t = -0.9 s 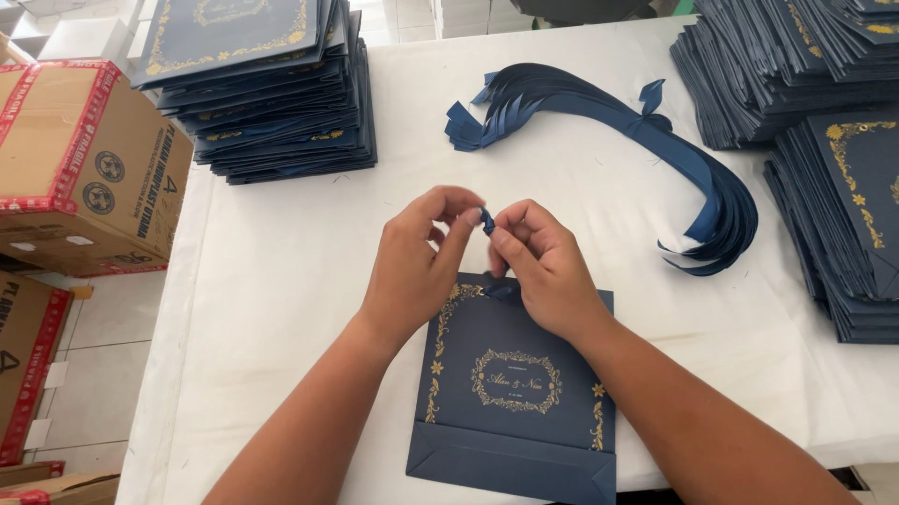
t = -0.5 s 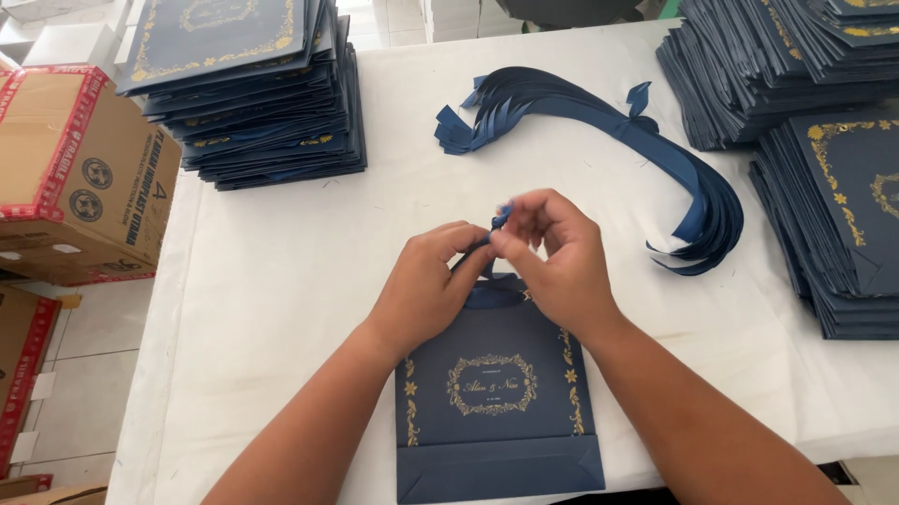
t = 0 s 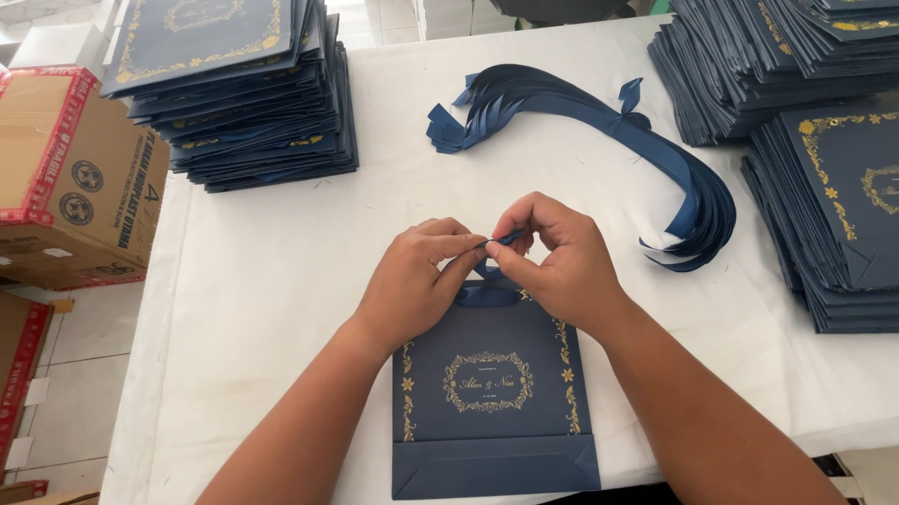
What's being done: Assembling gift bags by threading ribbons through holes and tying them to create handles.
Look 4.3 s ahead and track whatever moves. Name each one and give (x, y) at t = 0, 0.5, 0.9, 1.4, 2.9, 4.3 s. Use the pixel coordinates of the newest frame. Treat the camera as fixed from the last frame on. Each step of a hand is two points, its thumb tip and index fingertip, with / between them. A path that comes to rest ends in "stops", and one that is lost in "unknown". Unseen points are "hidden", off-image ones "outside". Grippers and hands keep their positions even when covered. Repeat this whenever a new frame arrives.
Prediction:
blue satin ribbon strip: (486, 250) (481, 247) (461, 244) (464, 250) (465, 255) (472, 266)
left hand: (483, 247)/(493, 243) (480, 248)/(491, 244) (467, 250)/(474, 246) (483, 258)/(476, 221) (489, 246)/(489, 233) (477, 237)/(488, 254)
right hand: (490, 249)/(496, 238) (498, 242)/(502, 241) (543, 199)/(532, 176) (499, 232)/(496, 234) (496, 238)/(494, 242) (484, 230)/(486, 228)

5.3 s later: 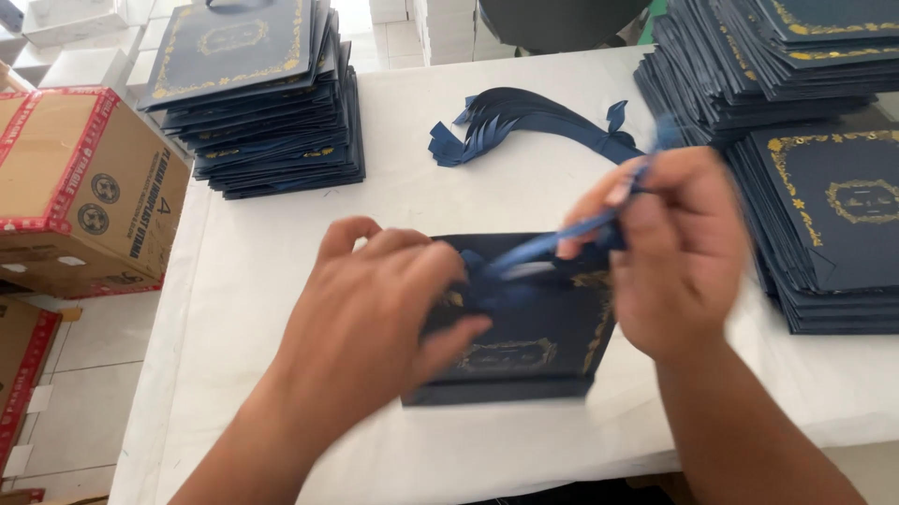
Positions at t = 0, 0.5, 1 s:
navy gift bag with gold print: (508, 325) (517, 357) (547, 340)
blue satin ribbon strip: (555, 241) (513, 327) (512, 335)
left hand: (476, 324)/(447, 293) (467, 422)/(474, 432) (476, 422)/(475, 438)
right hand: (631, 200)/(623, 199) (536, 335)/(555, 331) (494, 477)/(526, 405)

